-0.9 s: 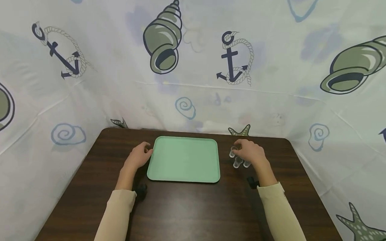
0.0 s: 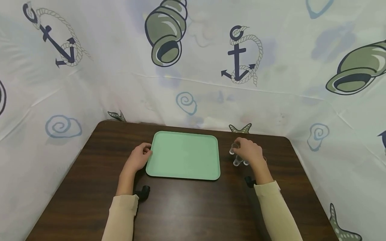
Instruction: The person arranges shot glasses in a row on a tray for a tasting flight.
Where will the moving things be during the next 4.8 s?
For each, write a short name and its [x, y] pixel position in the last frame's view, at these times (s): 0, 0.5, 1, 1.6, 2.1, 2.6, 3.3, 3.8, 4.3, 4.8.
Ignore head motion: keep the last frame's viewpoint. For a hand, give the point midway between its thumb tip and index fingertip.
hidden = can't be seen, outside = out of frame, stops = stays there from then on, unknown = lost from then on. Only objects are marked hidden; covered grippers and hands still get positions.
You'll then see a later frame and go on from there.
clear shot glass: [233, 149] [230, 141] [218, 143] [206, 143] [193, 144] [178, 147] [165, 150] [162, 152] stops
right hand: [228, 146] [225, 140] [213, 140] [202, 139] [187, 141] [173, 145] [157, 148] [154, 150] [155, 150] [162, 148]

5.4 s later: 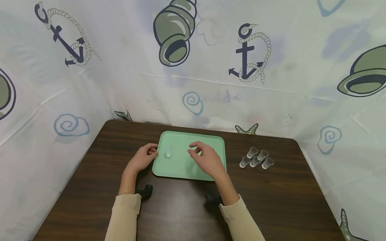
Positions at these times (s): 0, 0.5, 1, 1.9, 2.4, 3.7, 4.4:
clear shot glass: [244, 162] [244, 162] [244, 162] [245, 162] [245, 162] [241, 158] [227, 153]
right hand: [184, 149] [202, 147] [222, 153] [241, 157] [240, 158] [238, 156] [223, 150]

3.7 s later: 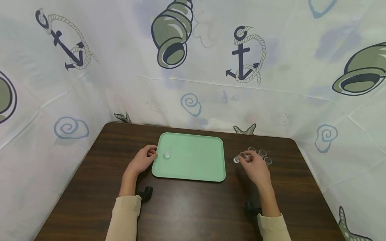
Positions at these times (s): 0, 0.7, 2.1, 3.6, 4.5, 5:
clear shot glass: [239, 158] [225, 153] [191, 152] [177, 152] stops
right hand: [236, 155] [222, 150] [184, 149] [171, 150] [184, 148] [202, 145]

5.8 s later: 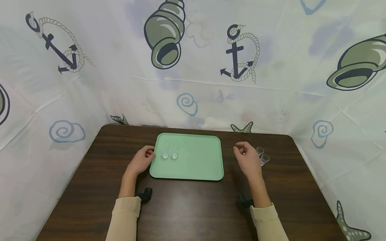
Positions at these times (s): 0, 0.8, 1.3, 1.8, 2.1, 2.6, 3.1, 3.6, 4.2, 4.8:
clear shot glass: [251, 159] [251, 159] [251, 159] [251, 159] [252, 159] [251, 159] [246, 156] [238, 153] [227, 150] [213, 152]
right hand: [230, 146] [244, 152] [246, 154] [246, 156] [247, 156] [246, 155] [242, 152] [235, 149] [223, 147] [208, 147]

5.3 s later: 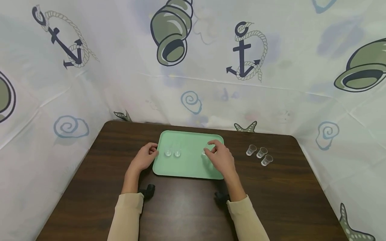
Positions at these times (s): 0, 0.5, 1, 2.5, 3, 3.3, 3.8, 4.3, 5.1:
clear shot glass: [207, 151] [195, 152] [188, 151] stops
right hand: [201, 146] [187, 149] [181, 149] [202, 147] [228, 144] [236, 143] [247, 144] [246, 146] [248, 147]

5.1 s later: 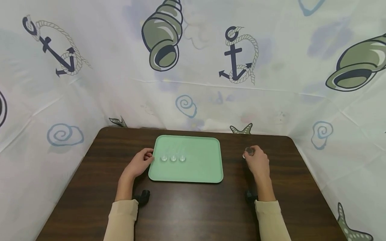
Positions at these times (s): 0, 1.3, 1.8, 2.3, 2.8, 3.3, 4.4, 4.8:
clear shot glass: [248, 153] [242, 151] [237, 150] [231, 150] [220, 151] [209, 153] [191, 159] [190, 158]
right hand: [243, 150] [239, 147] [235, 147] [229, 147] [215, 148] [203, 149] [185, 156] [184, 155]

